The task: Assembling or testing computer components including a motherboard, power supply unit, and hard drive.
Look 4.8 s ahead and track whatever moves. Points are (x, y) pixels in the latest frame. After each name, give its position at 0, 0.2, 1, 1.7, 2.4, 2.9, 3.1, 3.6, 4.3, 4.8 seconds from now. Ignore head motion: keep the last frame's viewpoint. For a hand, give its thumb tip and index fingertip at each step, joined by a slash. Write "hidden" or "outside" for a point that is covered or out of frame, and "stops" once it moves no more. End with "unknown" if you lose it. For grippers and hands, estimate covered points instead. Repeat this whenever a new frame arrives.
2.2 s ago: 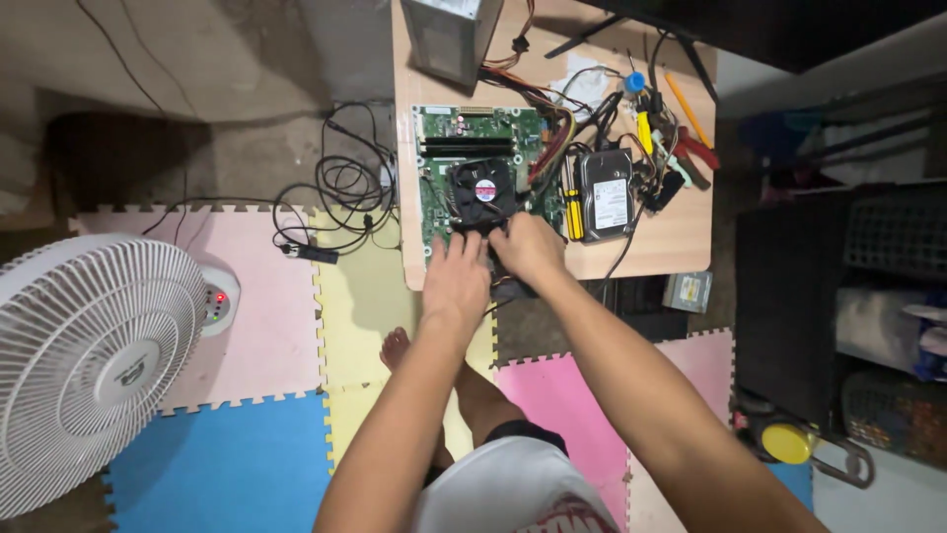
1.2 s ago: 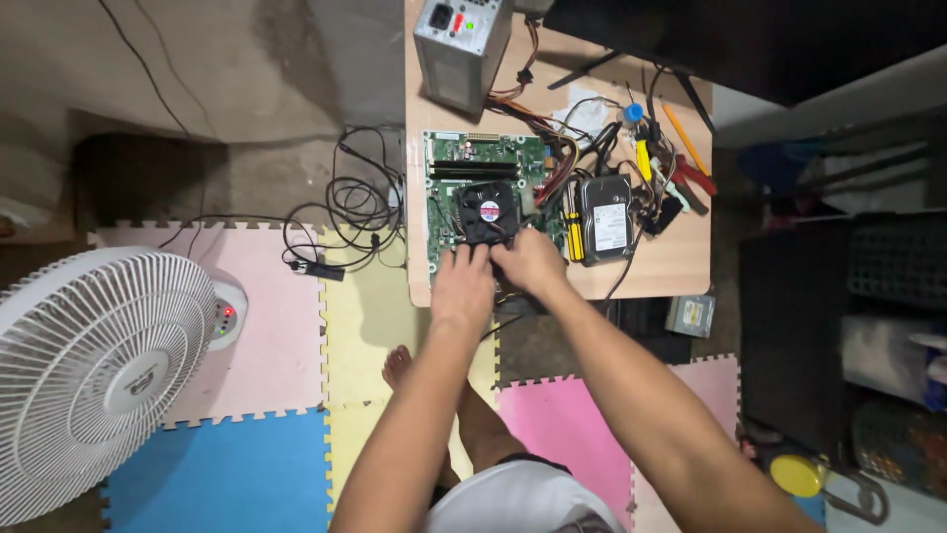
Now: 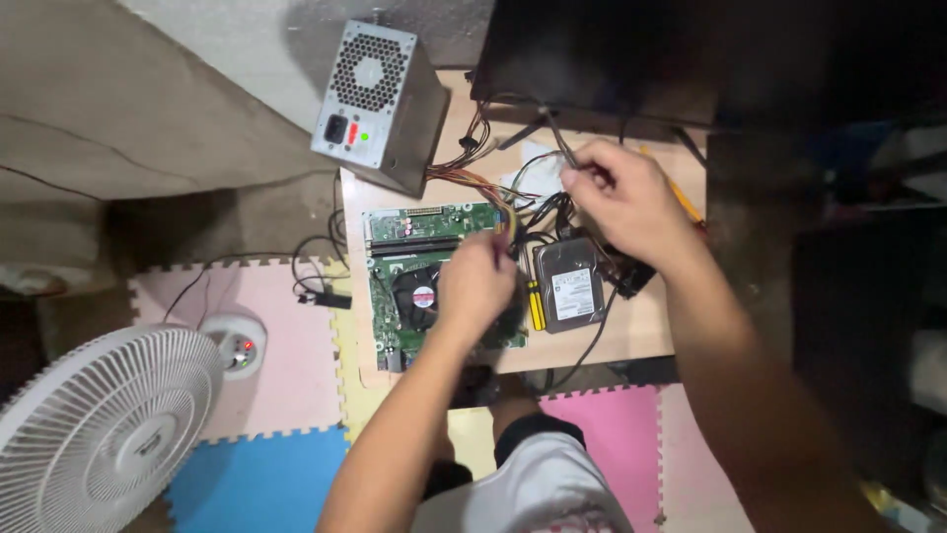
gray power supply unit: (379, 107) (379, 107) (379, 107) (379, 107) (379, 107) (379, 107) (379, 107) (379, 107) (379, 107) (357, 115)
silver hard drive: (568, 283) (568, 283) (568, 283) (593, 289) (592, 295) (582, 284) (577, 289) (562, 311) (561, 299) (561, 299)
left hand: (503, 256)/(492, 242) (512, 163)/(524, 183) (520, 107)/(519, 98) (577, 285)/(572, 238) (614, 289)/(565, 241) (610, 287)/(556, 248) (613, 289)/(562, 244) (596, 288)/(559, 247) (490, 196)/(510, 190) (387, 158)/(264, 100)
right hand: (566, 176)/(574, 179) (564, 173)/(573, 163) (570, 215)/(566, 198) (598, 233)/(590, 226) (584, 247)/(583, 245) (583, 254)/(584, 249) (581, 252)/(590, 249) (582, 171)/(577, 164) (528, 186)/(517, 164) (499, 171)/(496, 150)

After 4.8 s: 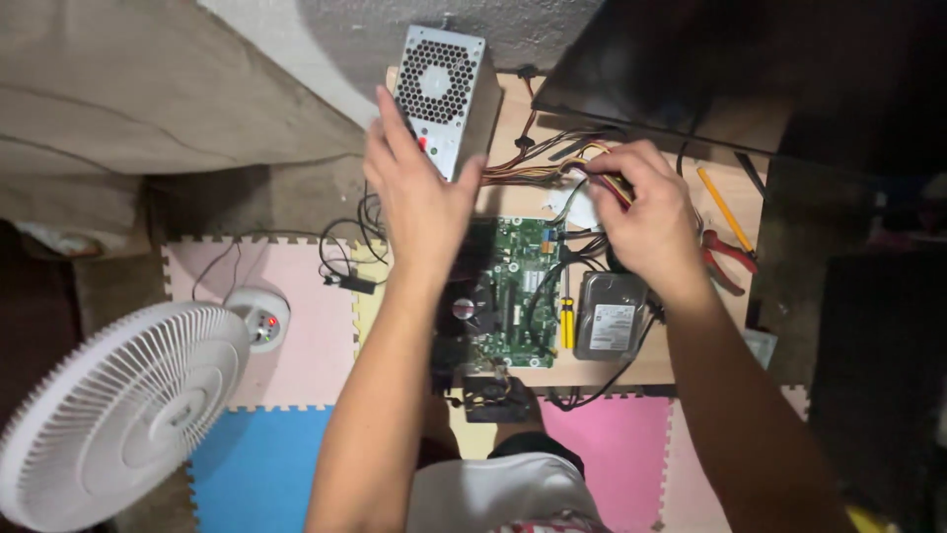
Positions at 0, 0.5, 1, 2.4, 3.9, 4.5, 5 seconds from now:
gray power supply unit: (445, 101) (389, 118) (211, 122) (447, 96) (446, 86) stops
thin multicolored cable with black end: (619, 171) (619, 171) (619, 171) (619, 171) (669, 176) (680, 183) (722, 185)
left hand: (480, 157)/(371, 87) (373, 194)/(298, 89) (171, 237)/(1, 146) (384, 147)/(379, 54) (648, 381)/(664, 348) (680, 357)/(692, 325) (687, 172)/(689, 144)
right hand: (595, 185)/(597, 164) (517, 160)/(505, 138) (415, 186)/(412, 137) (482, 117)/(476, 101) (712, 320)/(723, 309) (803, 326)/(810, 309) (858, 283)/(867, 269)

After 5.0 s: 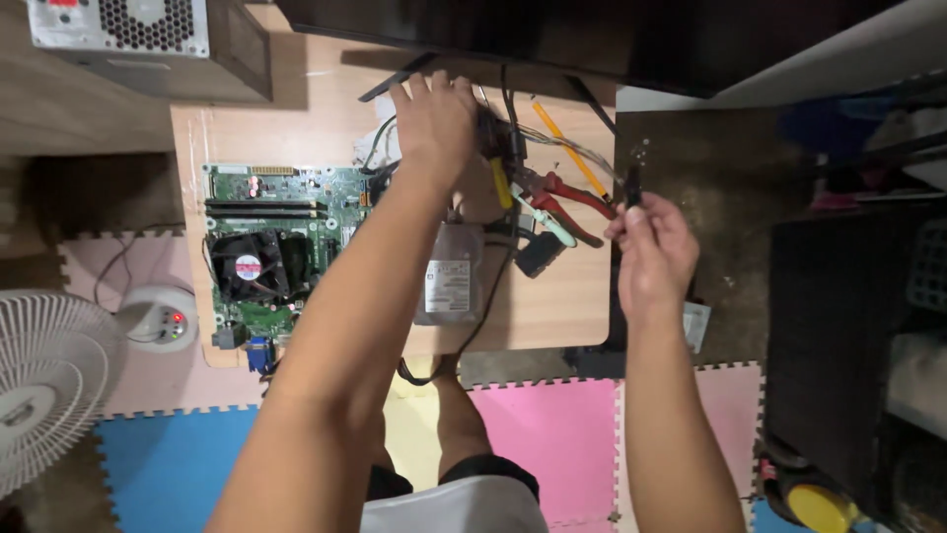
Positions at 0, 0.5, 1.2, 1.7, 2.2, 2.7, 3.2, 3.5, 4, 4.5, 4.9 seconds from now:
thin multicolored cable with black end: (547, 139) (502, 109) (390, 96) (296, 75) (321, 71) (320, 75) (308, 33) (315, 174) (113, 104) (42, 79) (148, 139)
left hand: (458, 116)/(456, 85) (413, 85)/(403, 73) (282, 92)/(273, 102) (230, 165)/(220, 157) (290, 158)/(315, 158) (277, 166)/(285, 156) (241, 129)/(250, 118) (163, 188)/(181, 140) outside outside (13, 126)/(6, 121)
right hand: (633, 213)/(640, 197) (600, 156)/(606, 142) (516, 88)/(516, 99) (525, 122)/(528, 100) (478, 118)/(458, 84) (456, 122)/(445, 102) (413, 89)/(413, 64) (350, 98)/(336, 82) (83, 112)/(55, 63) (366, 207)/(369, 197) (377, 272)/(378, 261)

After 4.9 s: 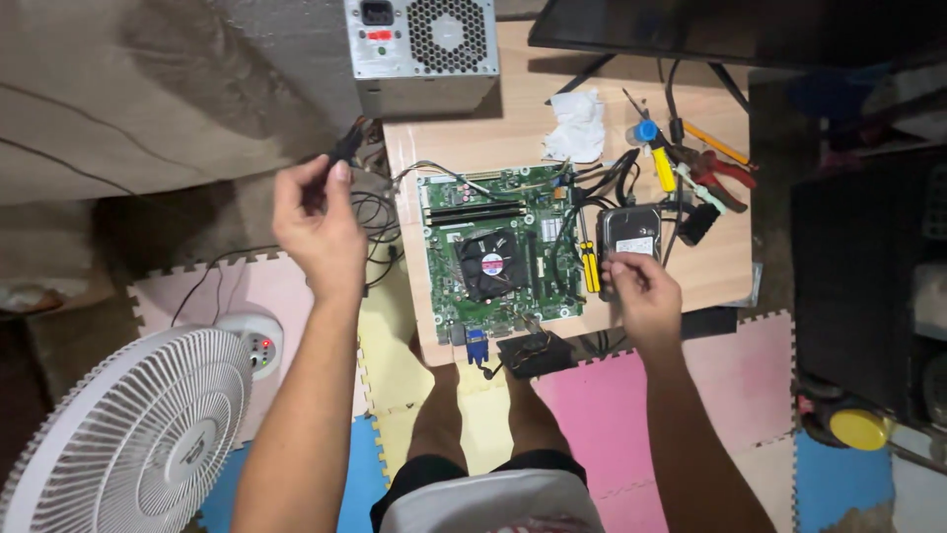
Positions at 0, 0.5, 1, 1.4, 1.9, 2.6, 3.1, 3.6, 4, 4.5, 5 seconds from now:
thin multicolored cable with black end: (414, 167) (424, 132) (492, 162) (464, 166) (447, 175) (469, 175) (474, 171) (522, 115) (469, 130) stops
crumpled white tissue: (576, 126) (576, 126) (576, 126) (591, 145) (701, 108) (642, 103) (621, 111) stops
left hand: (339, 168)/(329, 164) (296, 163)/(280, 166) (409, 166)/(399, 165) (405, 151)/(394, 151) (400, 156)/(383, 169) (438, 161)/(431, 154) (452, 141)/(442, 137) (503, 164)/(499, 154) (545, 161)/(532, 119) (701, 175)/(694, 152) (563, 403)/(550, 400)
right hand: (617, 266)/(612, 256) (553, 145)/(544, 125) (595, 115)/(585, 99) (600, 146)/(595, 129) (729, 117)/(739, 97) (676, 125)/(661, 101) (695, 136)/(691, 116) (757, 298)/(748, 278) (790, 381)/(783, 368) (774, 265)/(764, 258) (668, 323)/(654, 321)

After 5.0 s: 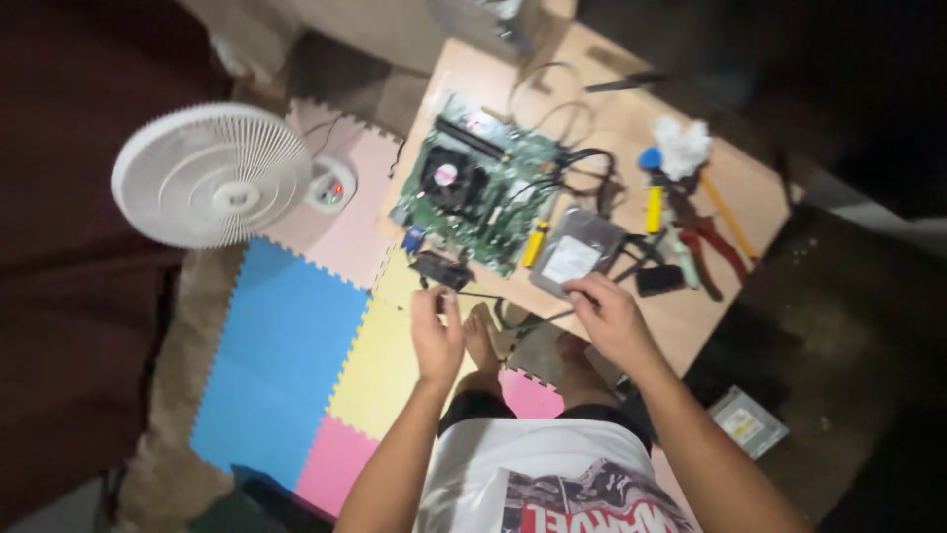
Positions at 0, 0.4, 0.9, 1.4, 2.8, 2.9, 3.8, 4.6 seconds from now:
small black case fan: (441, 271) (441, 271) (441, 271) (441, 271) (405, 191) stops
black VGA cable with blue plug: (511, 311) (419, 280) (405, 246) (409, 241) (415, 239) (415, 239) (426, 239) (401, 306)
left hand: (455, 297)/(449, 290) (401, 258)/(408, 260) (397, 248)/(407, 261) (392, 242)/(408, 250) (399, 245)/(411, 254) (400, 243)/(410, 252) (419, 244)/(426, 258) (400, 311)/(402, 321)
right hand: (576, 296)/(567, 289) (417, 254)/(412, 243) (395, 236)/(404, 225) (381, 265)/(370, 223) (382, 210)/(374, 183) (393, 224)/(391, 202) (424, 243)/(423, 234) (419, 235)/(417, 226)

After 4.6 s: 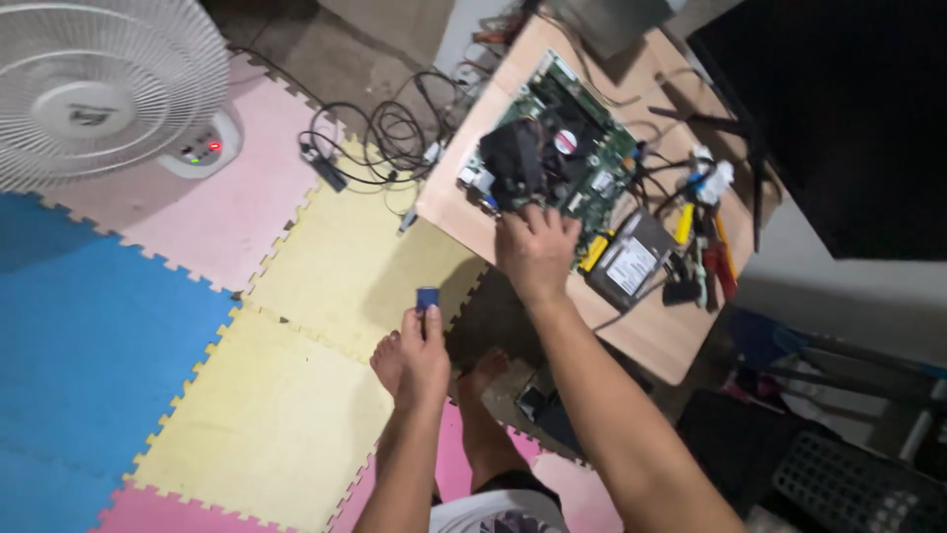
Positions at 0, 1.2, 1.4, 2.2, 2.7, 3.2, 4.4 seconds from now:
black VGA cable with blue plug: (428, 302) (712, 409) (684, 391) (809, 358) (896, 335) outside (877, 294)
red-handled pliers: (718, 261) (718, 261) (718, 261) (704, 281) (712, 269) (726, 252) (720, 268)
black flat-screen monitor: (836, 118) (836, 118) (836, 118) (836, 118) (836, 118) (836, 118) (849, 205)
left hand: (432, 309)/(426, 320) (735, 353)/(728, 353) (692, 344)/(686, 343) (814, 304)/(812, 296) (918, 287)/(901, 274) outside (880, 233)/(892, 243)
right hand: (501, 225)/(504, 215) (720, 384)/(732, 380) (753, 330)/(745, 323) (719, 303)/(749, 272) (724, 282)/(751, 264) (755, 263)/(776, 245) outside

